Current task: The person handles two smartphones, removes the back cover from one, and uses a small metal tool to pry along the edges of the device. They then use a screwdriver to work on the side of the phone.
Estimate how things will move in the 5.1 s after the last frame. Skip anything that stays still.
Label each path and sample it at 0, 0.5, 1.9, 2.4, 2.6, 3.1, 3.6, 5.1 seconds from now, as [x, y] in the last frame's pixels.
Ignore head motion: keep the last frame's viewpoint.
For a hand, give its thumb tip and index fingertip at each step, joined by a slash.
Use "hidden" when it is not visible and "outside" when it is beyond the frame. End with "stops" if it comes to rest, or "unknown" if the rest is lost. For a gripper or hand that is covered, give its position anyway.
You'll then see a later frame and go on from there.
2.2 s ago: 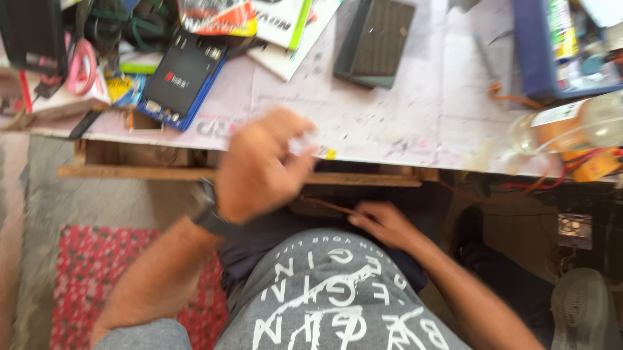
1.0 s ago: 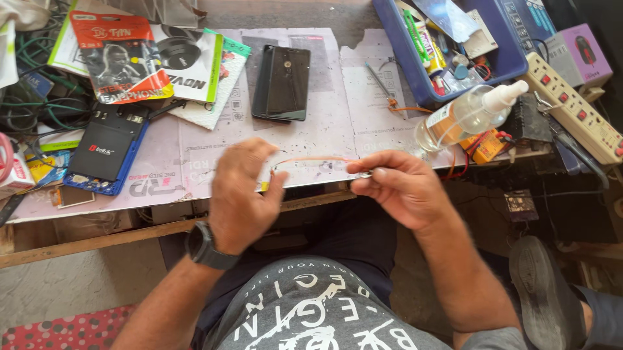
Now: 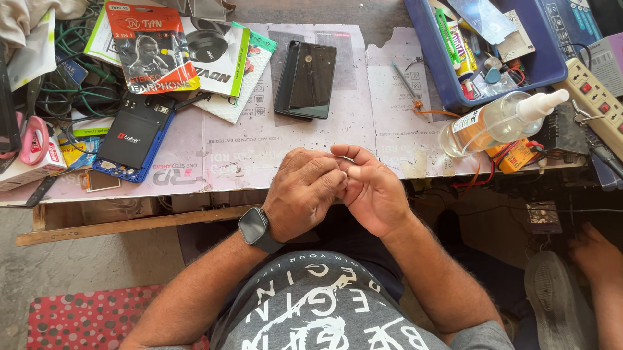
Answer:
silver smartphone with black screen: [313, 80] [313, 80] [313, 80] [313, 80] [313, 80] [322, 73] [310, 106] [324, 136]
ejector pin on orange string: [344, 174] [333, 162] [326, 177] [333, 178] [349, 164] [346, 154] [360, 156] [352, 149]
left hand: [341, 186]/[342, 176] [327, 169]/[329, 154] [324, 165]/[322, 175] [324, 150]/[323, 165] [324, 102]/[299, 99] [329, 78]/[307, 60] [295, 80]/[332, 86] [340, 147]/[323, 87]
right hand: [355, 167]/[336, 147] [344, 168]/[344, 149] [314, 193]/[330, 163] [330, 167]/[339, 162] [354, 128]/[354, 125] [353, 105]/[351, 104] [368, 107]/[369, 106] [348, 116]/[357, 112]

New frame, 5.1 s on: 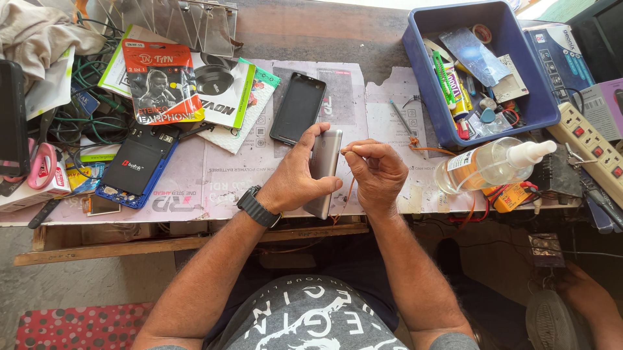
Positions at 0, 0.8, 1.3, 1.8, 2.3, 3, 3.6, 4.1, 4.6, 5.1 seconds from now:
silver smartphone with black screen: [324, 173] [319, 174] [318, 173] [317, 174] [299, 161] [318, 159] [325, 161] [323, 163] [329, 160] [333, 157]
ejector pin on orange string: [350, 187] [343, 197] [340, 195] [340, 199] hidden hidden hidden hidden hidden hidden
left hand: [339, 184]/[325, 125] [339, 183]/[320, 123] [338, 181]/[317, 123] [335, 180]/[317, 123] [302, 156]/[311, 113] [305, 137]/[317, 124] [301, 138]/[303, 125] [297, 139]/[292, 126] [291, 131]/[300, 135] [292, 136]/[296, 142]
right hand: [348, 155]/[356, 152] [340, 153]/[347, 153] [339, 153]/[346, 154] [347, 155]/[353, 156] [332, 255]/[330, 250] [330, 160]/[327, 144] [338, 161]/[331, 141] [338, 162]/[330, 140] [343, 158]/[335, 138] [346, 156]/[338, 137]

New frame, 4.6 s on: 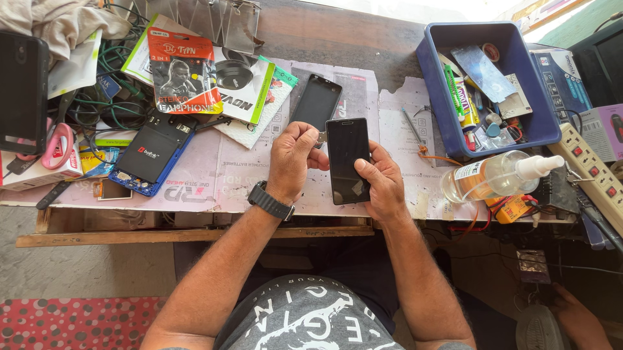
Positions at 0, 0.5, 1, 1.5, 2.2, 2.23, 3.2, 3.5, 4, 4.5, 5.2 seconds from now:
silver smartphone with black screen: [349, 161] [353, 159] [359, 154] [358, 155] [360, 156] [360, 156] [360, 156] [363, 157] [379, 147] [388, 139] [388, 137]
black phone back cover: [315, 105] [315, 105] [315, 105] [315, 105] [315, 105] [315, 105] [315, 105] [315, 105] [315, 105] [315, 105] [329, 111]
small metal SIM tray: [320, 137] [320, 137] [288, 155] [266, 160] [267, 163] stops
left hand: [312, 131]/[319, 136] [311, 136]/[314, 143] [281, 150]/[280, 159] [254, 149]/[247, 150] [251, 157]/[258, 155] [250, 158]/[257, 155] [261, 168]/[259, 166] [281, 159]/[283, 139] [364, 116]/[371, 104] [340, 103]/[344, 97] [337, 116]/[323, 95]
right hand: [360, 161]/[352, 141] [363, 159]/[355, 140] [369, 156]/[363, 136] [369, 156]/[362, 136] [373, 157]/[364, 138] [373, 157]/[364, 138] [374, 156]/[365, 137] [376, 154]/[364, 137] [410, 133]/[353, 129] [414, 134]/[365, 125] [412, 136]/[369, 124]

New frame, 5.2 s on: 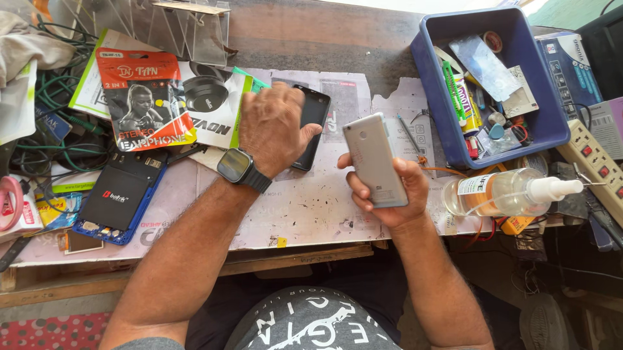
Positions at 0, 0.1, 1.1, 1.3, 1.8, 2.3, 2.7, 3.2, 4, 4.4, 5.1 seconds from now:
silver smartphone with black screen: [376, 160] [377, 159] [364, 163] [366, 163] [357, 180] [357, 183] [357, 182] [359, 184] stops
black phone back cover: [307, 128] [304, 129] [224, 127] stops
left hand: [317, 132]/[299, 109] [297, 120]/[284, 104] [205, 107]/[193, 89] [293, 123]/[293, 96] [350, 167]/[348, 140] [349, 172]/[345, 145] [352, 170]/[346, 148] [350, 177]/[347, 152] [354, 175]/[354, 153] stops
right hand: [402, 160]/[353, 145] [404, 158]/[356, 143] [392, 159]/[345, 144] [392, 160]/[344, 147] [364, 197]/[341, 141] [362, 204]/[340, 146] [362, 202]/[342, 144] [369, 198]/[336, 150] [371, 193]/[339, 150] stops

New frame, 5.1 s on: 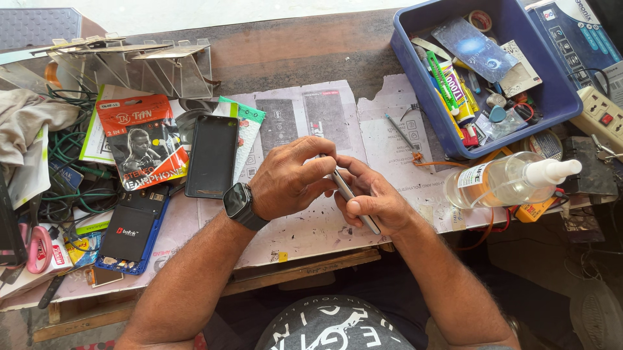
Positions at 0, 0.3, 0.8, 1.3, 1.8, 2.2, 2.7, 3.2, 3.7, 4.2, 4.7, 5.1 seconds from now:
silver smartphone with black screen: [350, 195] [350, 196] [349, 196] [352, 197] [348, 198] [349, 199] [349, 200] [349, 203] [346, 208] stops
left hand: [340, 188]/[334, 169] [339, 190]/[335, 165] [340, 188]/[333, 169] [336, 189]/[327, 168] [336, 193]/[321, 165] [337, 192]/[323, 170] [341, 194]/[325, 171] [340, 198]/[325, 175] [338, 203]/[320, 180] [337, 200]/[319, 181] [332, 198]/[314, 183] [332, 197]/[315, 182]
right hand: [354, 204]/[326, 160] [353, 205]/[325, 162] [353, 206]/[325, 164] [357, 198]/[324, 172] [362, 207]/[323, 174] [359, 212]/[326, 170] [358, 214]/[327, 171] [355, 219]/[329, 170] [352, 220]/[327, 171] [349, 219]/[326, 173] stops

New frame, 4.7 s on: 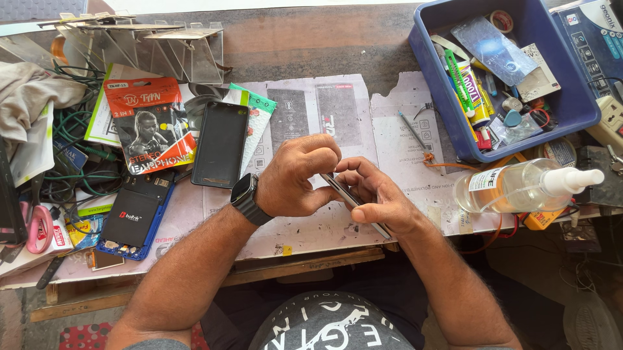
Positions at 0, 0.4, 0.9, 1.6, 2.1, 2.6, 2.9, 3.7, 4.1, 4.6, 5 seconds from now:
silver smartphone with black screen: [354, 203] [354, 203] [356, 199] [351, 190] [355, 189] [346, 176] [351, 171] [357, 175] [356, 178] [356, 181] [361, 194]
left hand: [343, 194]/[326, 177] [343, 193]/[327, 177] [345, 192]/[336, 169] [347, 187]/[354, 175] [357, 209]/[352, 204] [359, 223]/[357, 225] [357, 216]/[366, 219] [355, 216]/[367, 220] [354, 209]/[364, 215] [357, 212]/[354, 206] [356, 191]/[365, 185]
right hand: [358, 215]/[336, 168] [358, 213]/[336, 167] [357, 207]/[335, 164] [368, 173]/[341, 155] [370, 172]/[342, 150] [371, 168]/[343, 150] [369, 171]/[346, 146] [369, 172]/[356, 142] [370, 175]/[354, 142] [366, 178]/[352, 145] [368, 176]/[346, 151]

